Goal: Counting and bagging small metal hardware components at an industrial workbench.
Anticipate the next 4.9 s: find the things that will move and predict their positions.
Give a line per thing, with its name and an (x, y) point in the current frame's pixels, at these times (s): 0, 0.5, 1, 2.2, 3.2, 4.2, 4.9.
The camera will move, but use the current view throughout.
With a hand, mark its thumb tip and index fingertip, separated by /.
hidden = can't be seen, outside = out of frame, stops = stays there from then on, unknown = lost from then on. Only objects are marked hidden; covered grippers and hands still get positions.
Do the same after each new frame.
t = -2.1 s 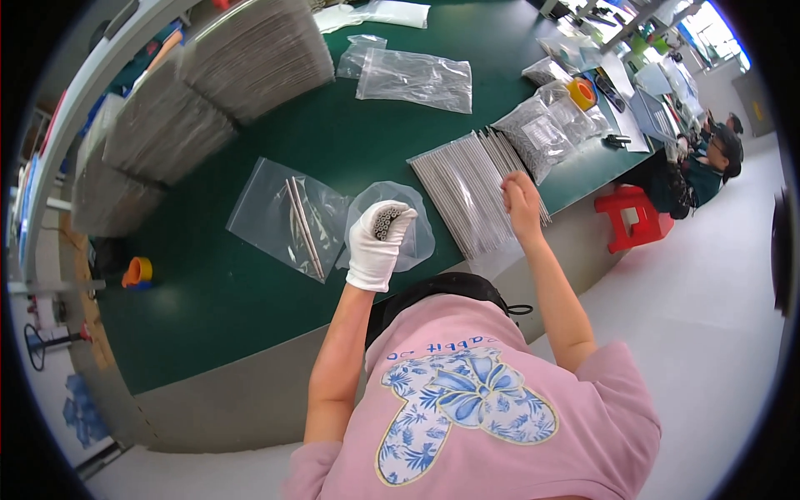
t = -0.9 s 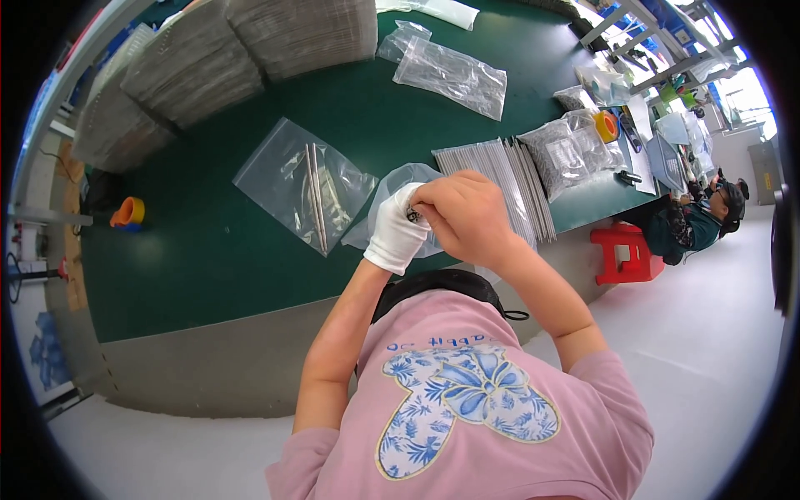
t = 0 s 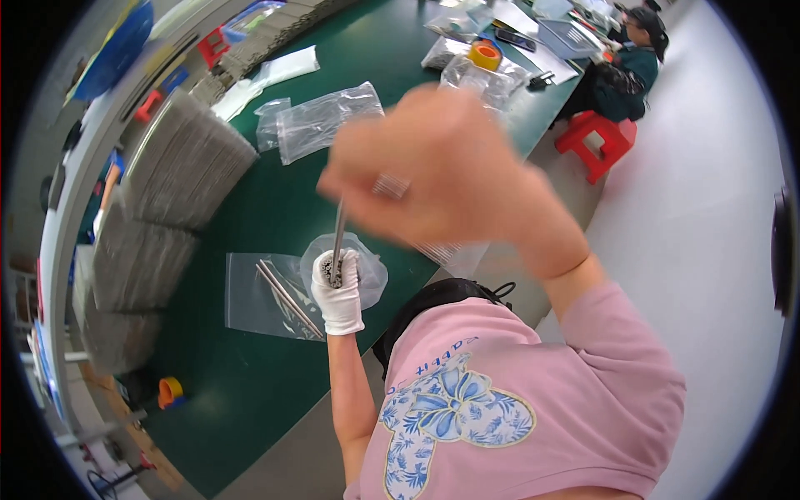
bundle of thin metal tubes: (334, 272) (336, 280) (340, 280) (355, 273) stops
thin metal tube: (339, 235) (478, 154) (453, 165) hidden hidden hidden hidden
left hand: (345, 260)/(337, 255) (341, 262)/(338, 256) (341, 264)/(338, 257) (369, 260)/(363, 250) stops
right hand: (343, 186)/(374, 175) (529, 168)/(523, 176) (488, 190)/(487, 200) (347, 263)/(339, 263) (344, 275)/(339, 274) (349, 256)/(342, 258) (348, 266)/(343, 263)

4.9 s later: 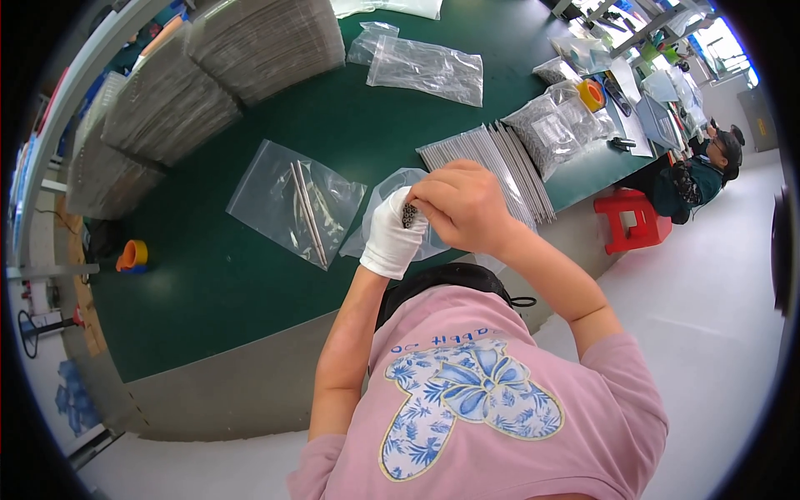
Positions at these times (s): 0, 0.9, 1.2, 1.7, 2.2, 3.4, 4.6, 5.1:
bundle of thin metal tubes: (410, 215) (409, 212) (409, 212) (408, 210) (402, 219) (385, 215) (386, 217) (400, 222)
thin metal tube: hidden hidden hidden hidden (418, 207) (556, 167) hidden hidden
left hand: (428, 205)/(424, 194) (432, 208)/(425, 196) (432, 208)/(426, 195) (430, 200)/(424, 193) (420, 191)/(415, 185) (394, 198)/(393, 188) (407, 204)/(407, 193) (420, 215)/(413, 200)
right hand: (421, 202)/(420, 197) (425, 207)/(424, 202) (426, 206)/(425, 202) (426, 194)/(426, 194) (428, 189)/(428, 189) (589, 206)/(579, 207) (477, 182)/(477, 178) (423, 193)/(424, 188)

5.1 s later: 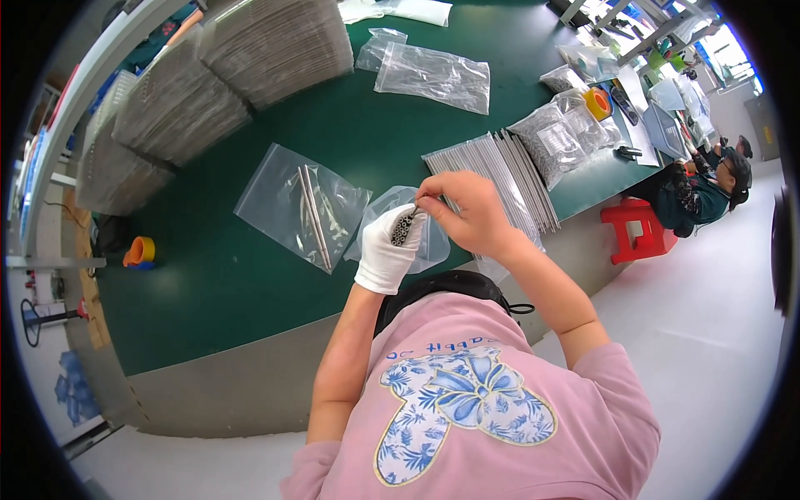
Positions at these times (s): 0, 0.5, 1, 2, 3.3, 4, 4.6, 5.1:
left hand: (422, 222)/(416, 208) (418, 218)/(413, 201) (429, 237)/(425, 221) (430, 235)/(427, 218) (431, 236)/(428, 218) (432, 233)/(430, 216) (432, 230)/(431, 212) (432, 226)/(431, 209)
right hand: (425, 201)/(425, 196) (428, 204)/(427, 201) (435, 226)/(434, 221) (428, 224)/(425, 222) (430, 224)/(428, 219) (431, 221)/(428, 218) stops

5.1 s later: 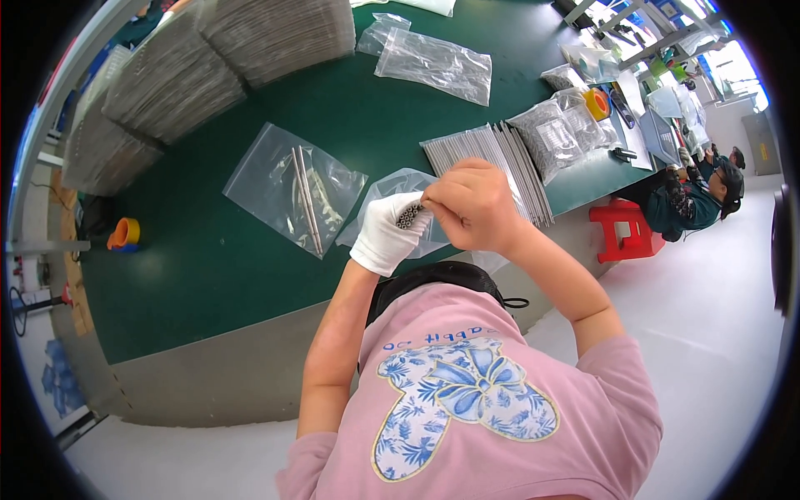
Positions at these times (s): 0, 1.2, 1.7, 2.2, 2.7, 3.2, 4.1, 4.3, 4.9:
bundle of thin metal tubes: (409, 215) (410, 215) (411, 214) (410, 215) (410, 212) (412, 209) (381, 202) (379, 199) (418, 206)
thin metal tube: hidden hidden hidden hidden hidden hidden (536, 172) (517, 168) (527, 182)
left hand: (432, 213)/(432, 195) (430, 214)/(433, 196) (431, 212)/(433, 194) (425, 212)/(433, 196) (431, 208)/(432, 194) (428, 207)/(433, 191) (396, 194)/(399, 183) (393, 187)/(395, 180) (434, 205)/(436, 195)
right hand: (433, 202)/(436, 200) (431, 199)/(432, 196) (431, 201)/(434, 197) (428, 206)/(429, 202) (431, 198)/(430, 195) (438, 194)/(441, 185) (566, 217)/(560, 220) (543, 212)/(535, 214) (549, 224)/(541, 223)

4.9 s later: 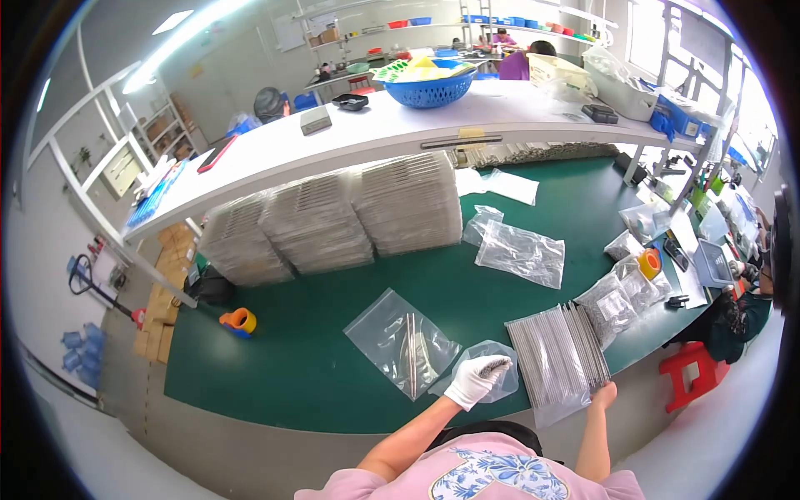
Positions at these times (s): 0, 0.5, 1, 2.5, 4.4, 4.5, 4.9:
bundle of thin metal tubes: (494, 367) (487, 366) (488, 369) (466, 365) hidden hidden hidden
left hand: (505, 367)/(507, 360) (498, 365)/(504, 358) (500, 372)/(504, 359) (485, 368)/(487, 359) (469, 359)/(477, 352) unknown
right hand: (608, 380)/(601, 380) (543, 352)/(543, 350) (506, 360)/(506, 357) (481, 362)/(486, 363) (462, 361)/(467, 362) stops

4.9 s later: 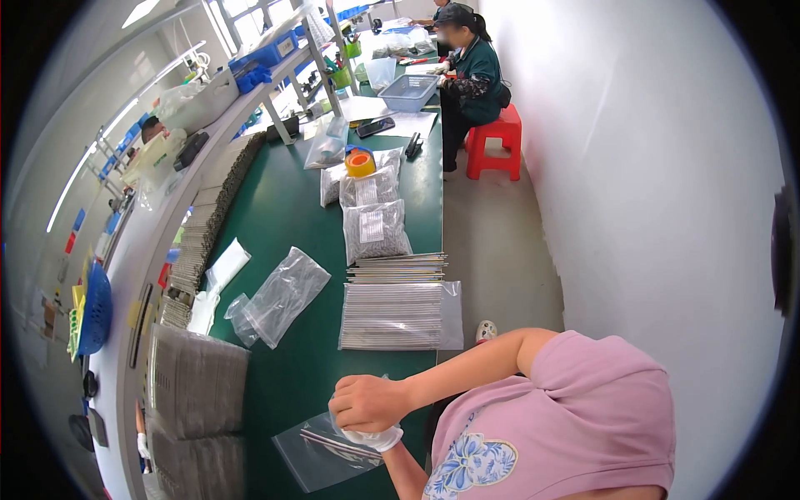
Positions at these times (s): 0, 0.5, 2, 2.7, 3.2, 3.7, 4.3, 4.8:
right hand: (346, 428)/(351, 424) (353, 435)/(329, 418) (342, 424)/(336, 417) (337, 427)/(338, 422) (334, 426)/(336, 421) (333, 423)/(335, 419) (337, 424)/(336, 421) (348, 416)/(343, 416)

